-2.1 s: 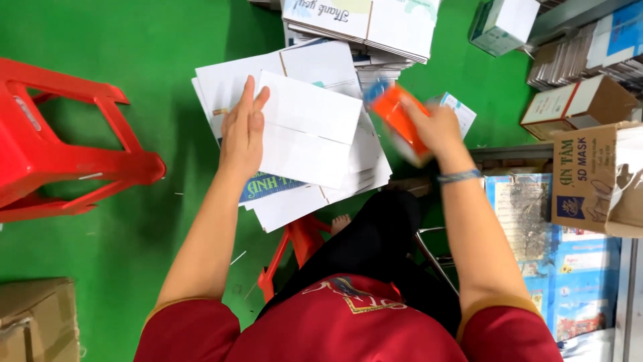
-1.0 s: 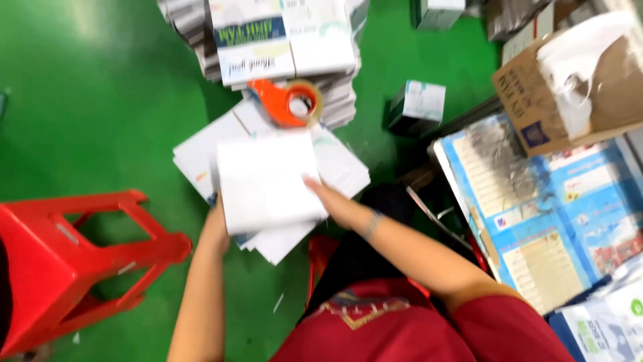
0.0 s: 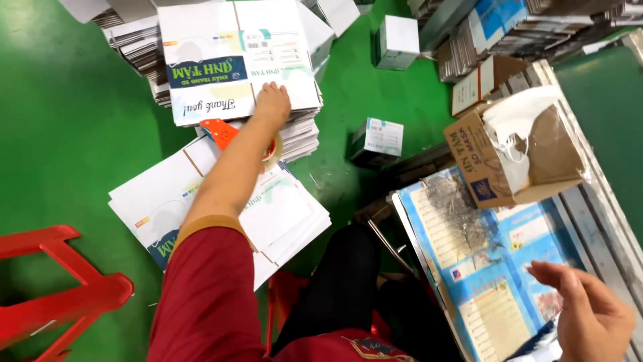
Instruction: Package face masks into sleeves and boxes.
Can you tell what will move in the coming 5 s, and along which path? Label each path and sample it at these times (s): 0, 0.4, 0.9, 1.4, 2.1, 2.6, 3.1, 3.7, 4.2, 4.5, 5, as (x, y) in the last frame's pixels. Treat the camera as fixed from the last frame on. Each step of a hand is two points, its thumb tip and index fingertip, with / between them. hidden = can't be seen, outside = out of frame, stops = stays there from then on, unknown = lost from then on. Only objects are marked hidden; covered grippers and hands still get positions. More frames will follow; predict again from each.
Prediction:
orange tape dispenser: (241, 141) (241, 141) (241, 141) (241, 141) (241, 141) (241, 141) (241, 141) (241, 141) (244, 138) (276, 125) (272, 233)
white printed cardboard box: (239, 60) (240, 85) (186, 247) (186, 290) (193, 291) (194, 241) (214, 250) (202, 257) (212, 243) (213, 242) (223, 256)
left hand: (282, 102)/(280, 88) (221, 94)/(237, 75) (251, 257)/(269, 237) (257, 313)/(260, 294) (170, 314)/(125, 282) (220, 275)/(195, 219) (207, 254)/(127, 214) (160, 267)/(150, 238) (158, 258)/(151, 233) (159, 254)/(152, 230) (185, 244)/(175, 218)
right hand: (567, 275)/(547, 272) (523, 288)/(508, 279) (275, 276)/(269, 238) (281, 265)/(276, 249) (263, 225)/(268, 215) (234, 220)/(263, 198) (226, 229)/(230, 180) (227, 268)/(249, 210) (235, 172)/(246, 151) (292, 142)/(291, 139) (291, 222)/(300, 218)

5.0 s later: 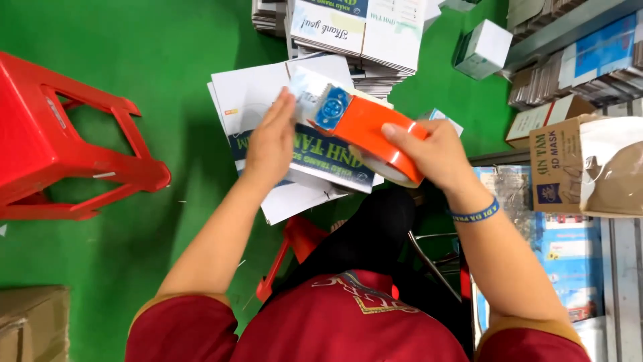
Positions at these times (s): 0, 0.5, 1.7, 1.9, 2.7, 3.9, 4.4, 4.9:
orange tape dispenser: (374, 135) (373, 143) (364, 141) (355, 141) (354, 146) (437, 185) (337, 83) (352, 81)
white printed cardboard box: (330, 136) (322, 144) (323, 150) (323, 150) (321, 157) (355, 140) (348, 110) (331, 161)
left hand: (286, 123)/(289, 95) (309, 105)/(317, 124) (275, 108)/(276, 115) (271, 106)/(271, 112) (291, 113)/(283, 73) (303, 131)/(293, 86) (293, 125)/(282, 86) (264, 141)/(276, 139)
right hand: (397, 129)/(396, 135) (392, 136)/(388, 140) (384, 143)/(385, 144) (368, 138)/(375, 140) (364, 134)/(382, 149) (445, 153)/(441, 175) (365, 94)/(362, 88) (387, 136)/(353, 129)

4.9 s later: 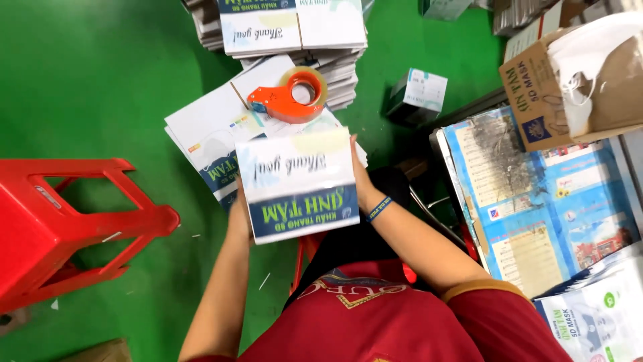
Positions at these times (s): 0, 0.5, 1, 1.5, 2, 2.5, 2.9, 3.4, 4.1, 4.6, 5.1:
white printed cardboard box: (298, 185) (253, 159) (258, 167) (266, 150) (318, 190) stops
stack of white masks: hidden hidden hidden hidden outside outside outside outside (585, 268) (568, 261) (538, 260)
left hand: (237, 177)/(253, 168) (204, 175)/(184, 149) (300, 218)/(312, 182) (285, 174)/(265, 166) unknown
right hand: (356, 137)/(323, 136) (319, 112)/(303, 97) (276, 113)/(289, 96) (411, 181)/(395, 168) outside outside outside outside (528, 272)/(569, 237) (528, 266)/(548, 247) (508, 260)/(529, 246)

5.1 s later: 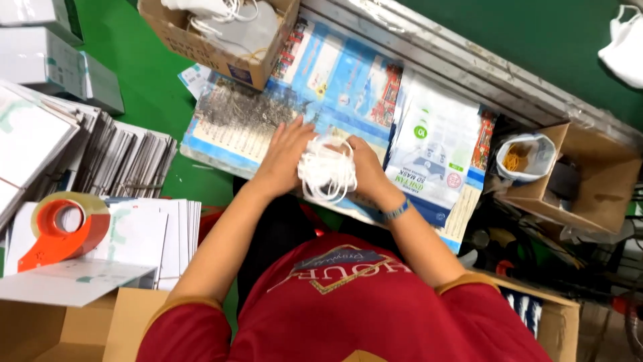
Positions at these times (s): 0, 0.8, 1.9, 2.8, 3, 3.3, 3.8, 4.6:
stack of white masks: (328, 168) (315, 173) (403, 201) (365, 230) hidden hidden hidden hidden
white and blue mask pouch: (434, 151) (437, 140) (439, 185) (363, 240) (370, 230) (362, 235) (377, 234) (382, 244)
left hand: (316, 171)/(317, 136) (307, 173)/(286, 152) (390, 190)/(394, 178) (355, 242)/(357, 236) (357, 230)/(355, 226) (360, 223)/(356, 196) (365, 227)/(357, 217) (349, 224)/(335, 217)
right hand: (327, 177)/(331, 152) (426, 199)/(429, 186) (431, 178)/(425, 164) (368, 258)/(356, 217) (371, 224)/(366, 210) (372, 202)/(367, 195) (385, 209)/(391, 211) (401, 202)/(398, 197)

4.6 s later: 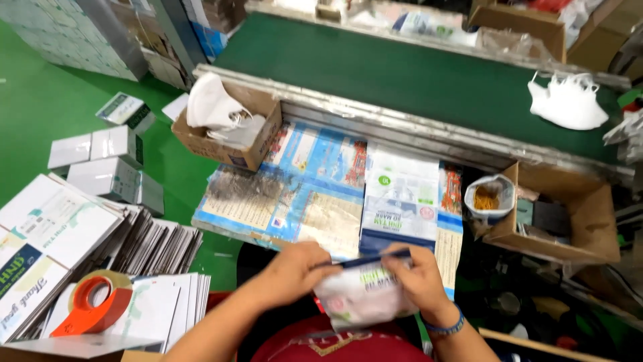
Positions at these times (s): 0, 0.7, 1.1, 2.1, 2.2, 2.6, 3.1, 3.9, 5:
white and blue mask pouch: (364, 292) (300, 171) (308, 179) stops
stack of white masks: (568, 103) (568, 103) (568, 103) (432, 66) (435, 63) (435, 84) (299, 236) (312, 266) (356, 317)
white and blue mask pouch: (400, 199) (404, 219) (388, 211) (397, 225) (397, 225) (397, 225) (397, 225) (411, 226) (400, 250)
stack of empty mask pouches: (400, 202) (403, 224) (389, 214) (404, 224) stops
left hand: (333, 270)/(323, 266) (323, 201)/(319, 177) (357, 237)/(349, 204) (385, 114)/(370, 106) (392, 93)/(369, 93) (406, 117)/(384, 75) (309, 266)/(297, 216) (307, 289)/(315, 266) (363, 319)/(371, 299)
right hand: (386, 261)/(383, 257) (423, 250)/(453, 236) (416, 228)/(441, 211) (425, 97)/(426, 96) (423, 96)/(425, 95) (429, 104)/(438, 91) (313, 262)/(313, 241) (378, 271)/(383, 263) (380, 247)/(374, 239)

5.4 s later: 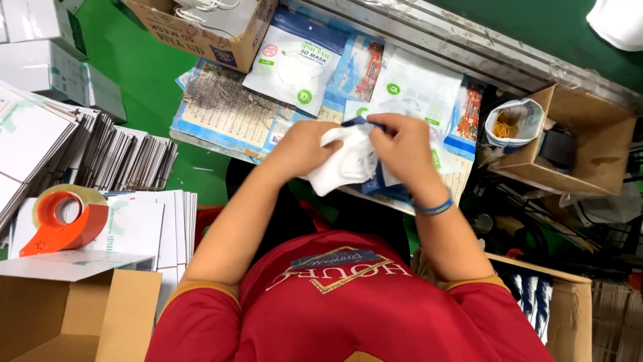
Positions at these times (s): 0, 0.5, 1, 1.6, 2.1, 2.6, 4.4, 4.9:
stack of white masks: (342, 159) (326, 188) hidden hidden hidden hidden hidden hidden
white and blue mask pouch: (397, 141) (364, 173) (360, 197) (358, 201) (365, 200) (282, 57) stops
left hand: (343, 144)/(347, 130) (325, 172)/(342, 174) (344, 205)/(344, 207) (342, 206)/(343, 190) (340, 199)/(336, 193) (314, 69)/(306, 19) (314, 166)/(312, 160) (306, 170)/(304, 163)
right hand: (371, 135)/(365, 121) (333, 189)/(318, 167) (343, 217)/(335, 172) (366, 184)/(365, 176) (390, 181)/(389, 175) (363, 170)/(371, 143) unknown

